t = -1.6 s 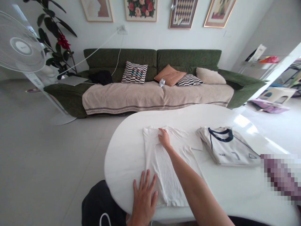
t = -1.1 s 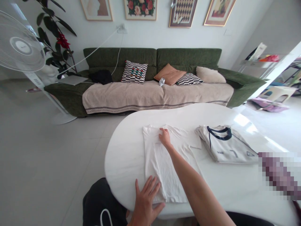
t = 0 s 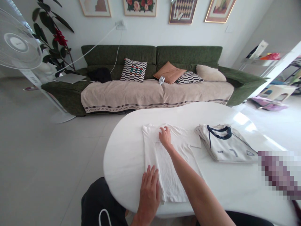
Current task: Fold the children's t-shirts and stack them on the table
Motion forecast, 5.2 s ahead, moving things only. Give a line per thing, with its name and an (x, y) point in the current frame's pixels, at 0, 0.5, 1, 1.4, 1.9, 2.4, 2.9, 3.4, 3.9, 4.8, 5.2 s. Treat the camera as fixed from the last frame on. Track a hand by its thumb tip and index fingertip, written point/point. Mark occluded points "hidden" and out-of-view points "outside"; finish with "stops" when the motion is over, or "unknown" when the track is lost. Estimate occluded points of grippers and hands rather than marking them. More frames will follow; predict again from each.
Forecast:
white printed children's t-shirt: (169, 164) (172, 160) (172, 159) (171, 158) (171, 158) (169, 161) (169, 162) (172, 160) (172, 160) (177, 163) (177, 162)
left hand: (156, 184)/(159, 171) (162, 190)/(160, 171) (160, 190)/(159, 171) (161, 188)/(158, 171) (161, 190)/(159, 171) (161, 191)/(159, 171) (162, 191)/(159, 171) (163, 193)/(160, 173) (157, 208)/(160, 189) (165, 195)/(167, 197) (161, 146)/(157, 137)
right hand: (160, 133)/(159, 128) (143, 144)/(144, 136) (144, 126)/(145, 127) (142, 127)/(144, 127) (146, 123)/(147, 123) (161, 131)/(164, 132) (164, 133)/(167, 130) (145, 138)/(148, 130) (170, 188)/(164, 187) (174, 215)/(163, 211) (192, 194)/(186, 191)

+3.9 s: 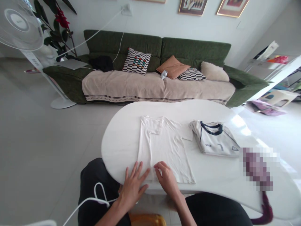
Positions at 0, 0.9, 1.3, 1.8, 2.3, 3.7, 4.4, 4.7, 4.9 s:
white printed children's t-shirt: (165, 148) (167, 150) (167, 149) (165, 150) hidden (158, 151) stops
left hand: (145, 184)/(150, 170) (153, 174)/(155, 176) (155, 135)/(152, 127) (155, 136)/(154, 129) (155, 136)/(154, 129) (155, 135)/(154, 128) stops
right hand: (158, 169)/(153, 169) (159, 190)/(150, 186) (176, 175)/(171, 172) (189, 133)/(193, 136) unknown

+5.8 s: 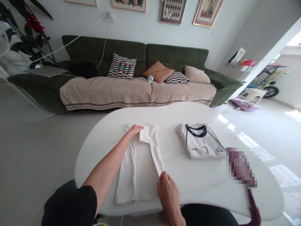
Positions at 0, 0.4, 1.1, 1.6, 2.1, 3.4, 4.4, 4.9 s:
white printed children's t-shirt: (141, 162) (140, 161) (139, 163) (141, 159) (141, 158) (140, 161) (142, 186) (145, 182)
left hand: (144, 128)/(144, 128) (140, 133)/(140, 126) (145, 136)/(145, 129) (145, 137)/(140, 128) unknown
right hand: (163, 180)/(160, 182) (150, 184)/(147, 182) (149, 173)/(145, 175) (153, 134)/(152, 129) (155, 123)/(156, 124) (139, 155)/(141, 145) outside (164, 165)/(160, 165)

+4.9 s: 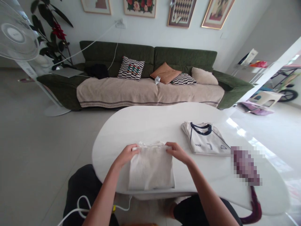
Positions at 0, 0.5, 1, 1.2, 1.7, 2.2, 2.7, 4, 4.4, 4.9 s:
white printed children's t-shirt: (151, 166) (150, 163) (150, 163) (150, 163) (149, 163) (156, 128) (154, 157) (153, 154) (154, 161) (155, 160)
left hand: (140, 153)/(141, 151) (137, 147)/(138, 145) (139, 145)/(139, 143) (138, 144)/(139, 142) (134, 146)/(134, 145) (134, 136)/(138, 133) (134, 175)/(143, 173) (151, 168)/(153, 158) (141, 172)/(142, 164) (156, 167)/(157, 155)
right hand: (168, 155)/(165, 154) (162, 148)/(158, 146) (161, 144)/(160, 143) (162, 143)/(159, 142) (164, 146)/(162, 143) (181, 140)/(176, 136) (180, 174)/(173, 168) (162, 155)/(159, 149) (171, 157)/(166, 151) (166, 144)/(161, 143)

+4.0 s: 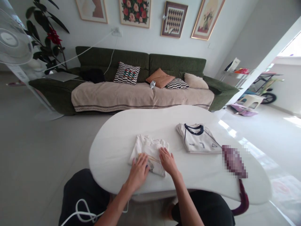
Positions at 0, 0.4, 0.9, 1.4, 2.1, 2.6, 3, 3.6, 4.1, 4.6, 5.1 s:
left hand: (149, 168)/(150, 158) (139, 172)/(139, 164) (153, 166)/(154, 155) stops
right hand: (159, 155)/(156, 149) (167, 156)/(162, 151) (162, 144)/(158, 144) (162, 142)/(160, 142) (152, 142)/(151, 143) (150, 144)/(151, 142) (153, 141)/(151, 141) (140, 140)/(139, 140) (139, 140)/(137, 140) (140, 140)/(140, 141) (163, 147)/(159, 145)

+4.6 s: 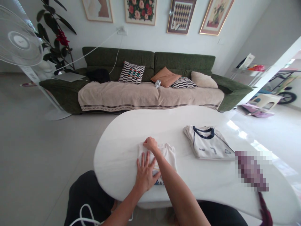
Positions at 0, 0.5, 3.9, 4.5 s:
white printed children's t-shirt: (157, 164) (158, 164) (199, 135) (146, 150)
stack of folded t-shirts: (208, 143) (208, 143) (202, 142) (147, 131)
left hand: (157, 173)/(156, 157) (150, 155)/(148, 146) (155, 183)/(160, 172) (155, 184)/(160, 172)
right hand: (146, 143)/(145, 143) (171, 152)/(166, 149) (203, 126)/(206, 125) (164, 145)/(164, 140)

